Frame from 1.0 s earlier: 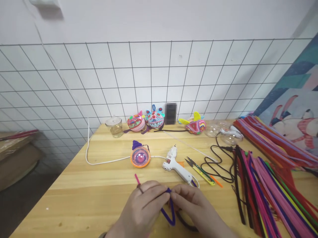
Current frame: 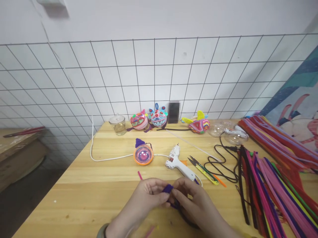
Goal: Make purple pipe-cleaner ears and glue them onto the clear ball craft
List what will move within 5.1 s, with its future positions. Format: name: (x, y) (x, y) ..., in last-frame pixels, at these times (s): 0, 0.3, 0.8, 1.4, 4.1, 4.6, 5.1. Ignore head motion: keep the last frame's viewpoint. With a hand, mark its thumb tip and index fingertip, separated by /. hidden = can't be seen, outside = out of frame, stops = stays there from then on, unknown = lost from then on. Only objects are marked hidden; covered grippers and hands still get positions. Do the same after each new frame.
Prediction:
purple pipe-cleaner triangle ear: (168, 192) (167, 193) (168, 192) (162, 187) (146, 173) (145, 172) (148, 177)
white hot glue gun: (179, 165) (179, 165) (179, 165) (178, 163) hidden hidden (192, 170)
left hand: (173, 195)/(172, 189) (171, 188)/(171, 192) (173, 191)/(172, 190) (162, 180)/(160, 178) (144, 174)/(141, 172) (144, 174)/(141, 172) (146, 173)/(144, 174)
right hand: (171, 189)/(172, 196) (173, 191)/(169, 196) (171, 189)/(172, 200) (183, 172)/(181, 164) unknown

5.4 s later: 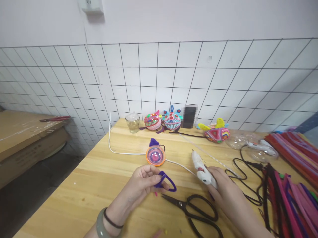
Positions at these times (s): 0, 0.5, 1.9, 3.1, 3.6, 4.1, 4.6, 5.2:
purple pipe-cleaner triangle ear: (166, 182) (169, 188) (180, 194) (180, 192) (181, 192) (182, 192) stops
left hand: (164, 177)/(161, 177) (167, 180)/(164, 180) (185, 202)/(185, 192) (184, 197)/(191, 189) (183, 198)/(191, 188) (174, 199)/(185, 184) (176, 191)/(184, 197) (173, 190)/(182, 192)
right hand: (206, 180)/(202, 173) (203, 177)/(201, 169) (183, 193)/(183, 204) (184, 190)/(184, 199) (184, 190)/(184, 200) (185, 187)/(186, 199) (183, 187)/(188, 203) (186, 185)/(189, 202)

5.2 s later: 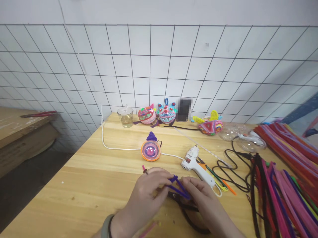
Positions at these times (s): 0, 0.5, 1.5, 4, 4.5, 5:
purple pipe-cleaner triangle ear: (177, 186) (167, 172) (171, 180) (165, 172) stops
left hand: (166, 185)/(175, 187) (168, 174)/(162, 171) (172, 180)/(167, 173) (166, 174)/(160, 168) (164, 173)/(159, 168) (164, 173)/(159, 167)
right hand: (180, 178)/(182, 194) (178, 182)/(175, 188) (177, 180)/(181, 197) unknown

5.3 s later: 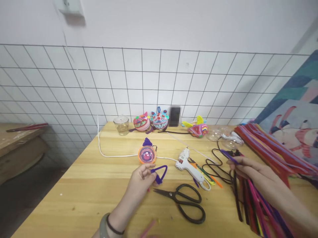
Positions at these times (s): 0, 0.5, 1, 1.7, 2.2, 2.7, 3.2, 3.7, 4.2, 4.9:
purple pipe-cleaner triangle ear: (160, 175) (165, 183) (168, 189) (170, 200) (172, 205) (171, 205) (171, 192) (170, 188) (170, 187) (169, 182)
long purple pipe cleaner: (246, 176) (191, 180) (191, 183) (192, 184) (193, 184) (193, 184) (193, 181) (192, 179) stops
left hand: (160, 173)/(156, 167) (164, 179)/(160, 169) (168, 185)/(166, 176) (173, 191)/(171, 182) (173, 193)/(172, 183) (173, 193)/(172, 184) (170, 184)/(169, 178) (170, 187)/(168, 181) (170, 186)/(168, 179) (170, 183)/(171, 178)
right hand: (234, 165)/(230, 165) (180, 181)/(183, 188) (178, 190)/(179, 197) (172, 197)/(176, 204) (172, 198)/(175, 202) (173, 200)/(174, 205) (172, 190)/(176, 193) (174, 186)/(174, 184) (174, 185)/(170, 178) (174, 182)/(172, 175)

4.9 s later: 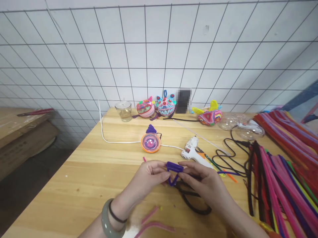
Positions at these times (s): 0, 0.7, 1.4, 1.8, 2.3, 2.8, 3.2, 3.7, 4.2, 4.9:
purple pipe-cleaner triangle ear: (173, 173) (161, 158) (160, 157) (156, 155) stops
white hot glue gun: (194, 153) (192, 151) (196, 153) (187, 171) (182, 173) stops
long purple pipe cleaner: (202, 171) (202, 202) stops
left hand: (174, 175)/(175, 168) (162, 159)/(160, 158) (161, 159)/(160, 159) (157, 155)/(157, 155) stops
right hand: (180, 173)/(177, 165) (189, 167)/(185, 164) (199, 160)/(196, 152) (185, 182)/(179, 175) (181, 184)/(186, 192) (180, 184)/(186, 192) (180, 184)/(181, 187) (180, 184)/(183, 189) (181, 183)/(177, 179) (181, 184)/(178, 180)

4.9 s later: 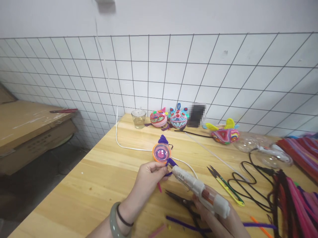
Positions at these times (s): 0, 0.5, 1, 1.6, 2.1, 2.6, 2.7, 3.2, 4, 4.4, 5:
purple pipe-cleaner triangle ear: (171, 165) (170, 166) (171, 166) (173, 168) (172, 168) (179, 175) (182, 179) (184, 181) (186, 185) (186, 186) (187, 188)
white hot glue gun: (200, 189) (200, 188) (204, 177) (206, 169) (208, 173) stops
long purple pipe cleaner: (219, 229) (219, 229) (219, 229) (219, 229) (220, 226) (221, 209) (222, 208) (225, 206) (227, 205) (229, 205) (230, 205)
left hand: (172, 168)/(170, 168) (172, 168)/(170, 168) (171, 167)/(168, 167) (173, 169)/(169, 170) (172, 169)/(169, 169) (179, 176)/(175, 176) (183, 179)/(177, 179) (188, 182)/(180, 184) (191, 187)/(181, 187) (192, 189)/(181, 188) (182, 178)/(181, 180)
right hand: (196, 202)/(192, 197) (197, 201)/(197, 205) unknown

